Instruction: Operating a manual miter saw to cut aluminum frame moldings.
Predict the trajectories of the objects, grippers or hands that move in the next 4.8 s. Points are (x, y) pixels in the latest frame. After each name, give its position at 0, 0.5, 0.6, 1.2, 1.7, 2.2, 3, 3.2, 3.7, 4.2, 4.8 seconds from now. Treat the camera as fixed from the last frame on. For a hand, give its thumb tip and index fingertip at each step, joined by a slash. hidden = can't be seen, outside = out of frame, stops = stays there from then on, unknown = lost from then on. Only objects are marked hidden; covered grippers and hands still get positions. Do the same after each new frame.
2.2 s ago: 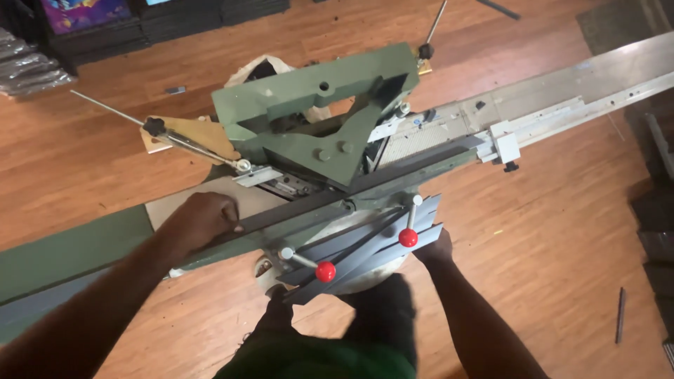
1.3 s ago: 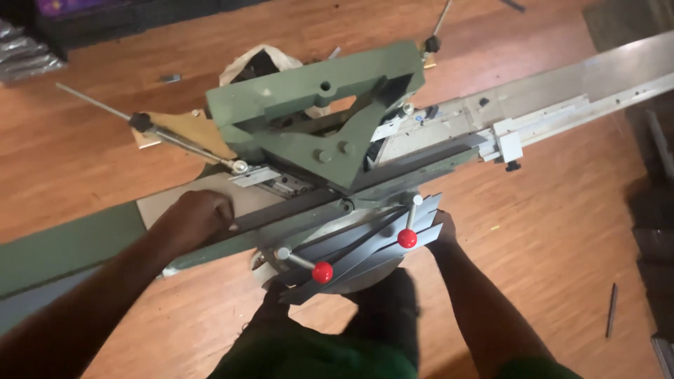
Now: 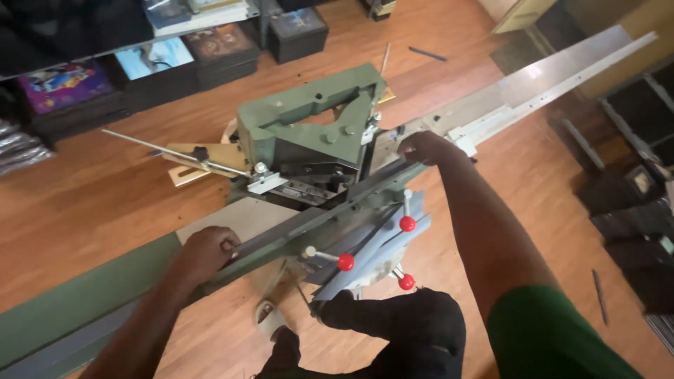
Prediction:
long gray molding strip: (237, 251) (257, 243) (269, 241) (302, 222) (312, 220) (283, 235) (269, 249) (269, 250) (270, 249) (264, 252) (263, 250)
short gray mitered molding: (392, 171) (435, 150) (461, 164) (380, 261) stops
lever with red ball knob: (406, 282) (406, 282) (406, 282) (411, 287) (415, 291) (405, 280) (422, 262) (419, 269) (428, 247) (410, 280) (432, 230)
green triangular cutter head: (314, 118) (314, 118) (314, 118) (314, 118) (314, 118) (314, 118) (314, 148) (315, 150) (317, 149) (306, 141) (311, 154)
left hand: (232, 253)/(234, 245) (255, 244)/(255, 240) (272, 237)/(271, 232) (296, 224)/(299, 219) (304, 224)/(307, 221) (266, 244)/(265, 239) (261, 253)/(259, 249) stops
right hand: (407, 152)/(402, 147) (446, 157)/(443, 154) (472, 173)/(475, 175) (393, 253)/(391, 258) (425, 275)/(419, 281) (388, 286)/(401, 273) (408, 256)/(412, 255) (406, 265)/(409, 266) (403, 246)/(409, 238) (394, 273)/(399, 270) (407, 236)/(410, 231)

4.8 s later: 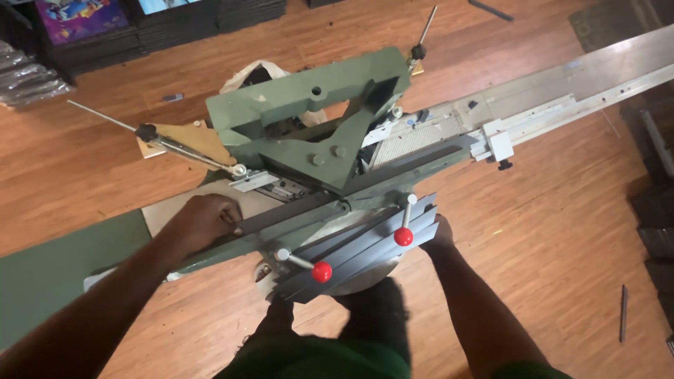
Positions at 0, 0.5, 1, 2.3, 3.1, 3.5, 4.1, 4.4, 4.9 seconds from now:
long gray molding strip: (240, 226) (242, 229) (240, 226) (237, 222) (254, 214) (270, 215) (278, 208) (291, 203) (303, 194)
short gray mitered molding: (405, 164) (405, 164) (405, 164) (404, 160) (491, 170) (383, 271) (365, 263) stops
lever with red ball knob: (435, 230) (397, 281) (434, 222) (392, 287) (392, 287) (393, 287) (394, 288) (401, 287) (403, 286)
green triangular cutter head: (315, 123) (310, 109) (318, 123) (315, 89) stops
left hand: (240, 231)/(236, 226) (241, 232)/(236, 228) (240, 227)/(236, 223) (233, 223)/(235, 218) (253, 215)/(252, 207) (251, 217)/(255, 213) (252, 217)/(258, 211) (263, 205)/(267, 202) (276, 187)/(275, 187)
right hand: (409, 229)/(413, 223) (399, 255)/(404, 254) (409, 222)/(411, 215) (458, 158)/(462, 151) (492, 185)/(494, 185) (396, 275)/(394, 276) (385, 279)/(380, 287) (382, 286)/(377, 293) (379, 297)/(378, 304)

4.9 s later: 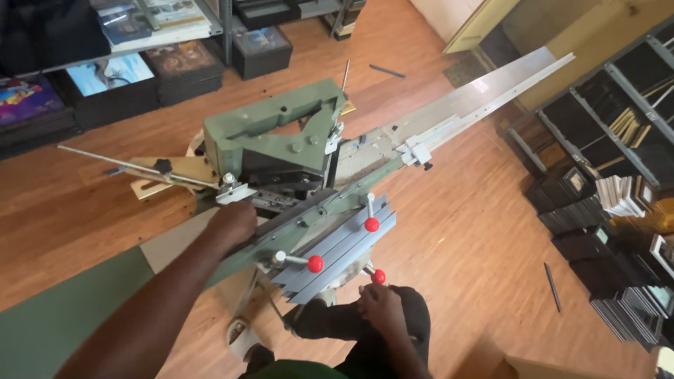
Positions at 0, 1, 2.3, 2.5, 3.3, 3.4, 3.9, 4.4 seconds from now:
long gray molding strip: (276, 222) (324, 185) (343, 178) (341, 180) (329, 190) (329, 191) (325, 189) (323, 196)
lever with red ball knob: (378, 277) (378, 277) (378, 277) (378, 277) (378, 277) (378, 277) (377, 271) (365, 273)
green triangular cutter head: (281, 131) (281, 131) (281, 131) (281, 131) (281, 131) (281, 131) (281, 131) (255, 126)
left hand: (251, 221)/(250, 222) (267, 217)/(275, 212) (349, 164)/(348, 163) (341, 168)/(342, 165) (332, 181)/(379, 167) (351, 178)/(383, 168) (343, 175)/(374, 164) (364, 172)/(373, 164)
right hand: (361, 288)/(361, 297) (353, 290)/(353, 295) (387, 326)/(382, 330) (391, 324)/(384, 327) (392, 301)/(386, 308) (394, 292)/(388, 298) (370, 277)/(379, 260) (359, 264)/(362, 265)

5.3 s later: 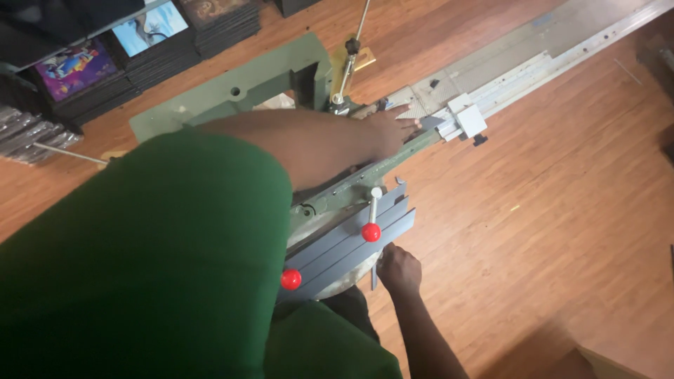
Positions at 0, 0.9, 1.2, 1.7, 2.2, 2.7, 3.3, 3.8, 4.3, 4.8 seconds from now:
long gray molding strip: (345, 175) (349, 173) (350, 170) (356, 175) (352, 169) (348, 173) (357, 171) (365, 155) (416, 66) (401, 155)
lever with red ball knob: (395, 263) (412, 245) (387, 280) (425, 218) (424, 212) (423, 216) (390, 282) (391, 280) (394, 278) (392, 275)
green triangular cutter head: (238, 103) (243, 103) (240, 97) (252, 106) (249, 104) (245, 104) (250, 99) (249, 106) (254, 97) (259, 111)
left hand: (393, 149)/(405, 138) (402, 144)/(421, 129) (402, 146)/(421, 131) (405, 144)/(425, 129) (403, 138)/(421, 124) (401, 144)/(418, 130) (413, 141)/(429, 126) (375, 145)/(386, 128) (408, 84)/(403, 83) (394, 150)/(398, 167)
right hand: (384, 255)/(388, 255) (397, 234)/(401, 237) (380, 268)/(384, 268) (399, 217)/(401, 213) (401, 212)/(403, 208) (396, 214)/(398, 210) (381, 271)/(385, 271) (381, 268)/(384, 270) (384, 264)/(387, 265) (380, 264)/(389, 262)

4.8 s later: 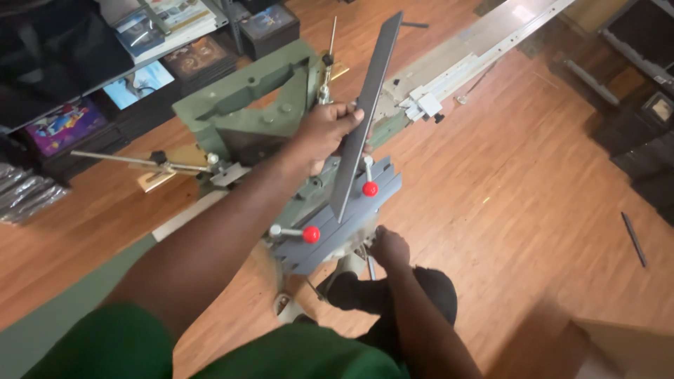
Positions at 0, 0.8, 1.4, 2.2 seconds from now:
long gray molding strip: (366, 114) (377, 270) hidden hidden
bundle of gray moldings: (339, 224) (352, 238) (417, 313) outside
lever with red ball knob: (384, 243) (398, 260) (411, 277) (411, 277)
left hand: (361, 110)/(366, 124) (362, 247)/(344, 219) (435, 347)/(426, 287) (491, 323)/(492, 307)
right hand: (373, 238)/(381, 236) (380, 256)/(374, 258) (435, 304)/(414, 289) outside

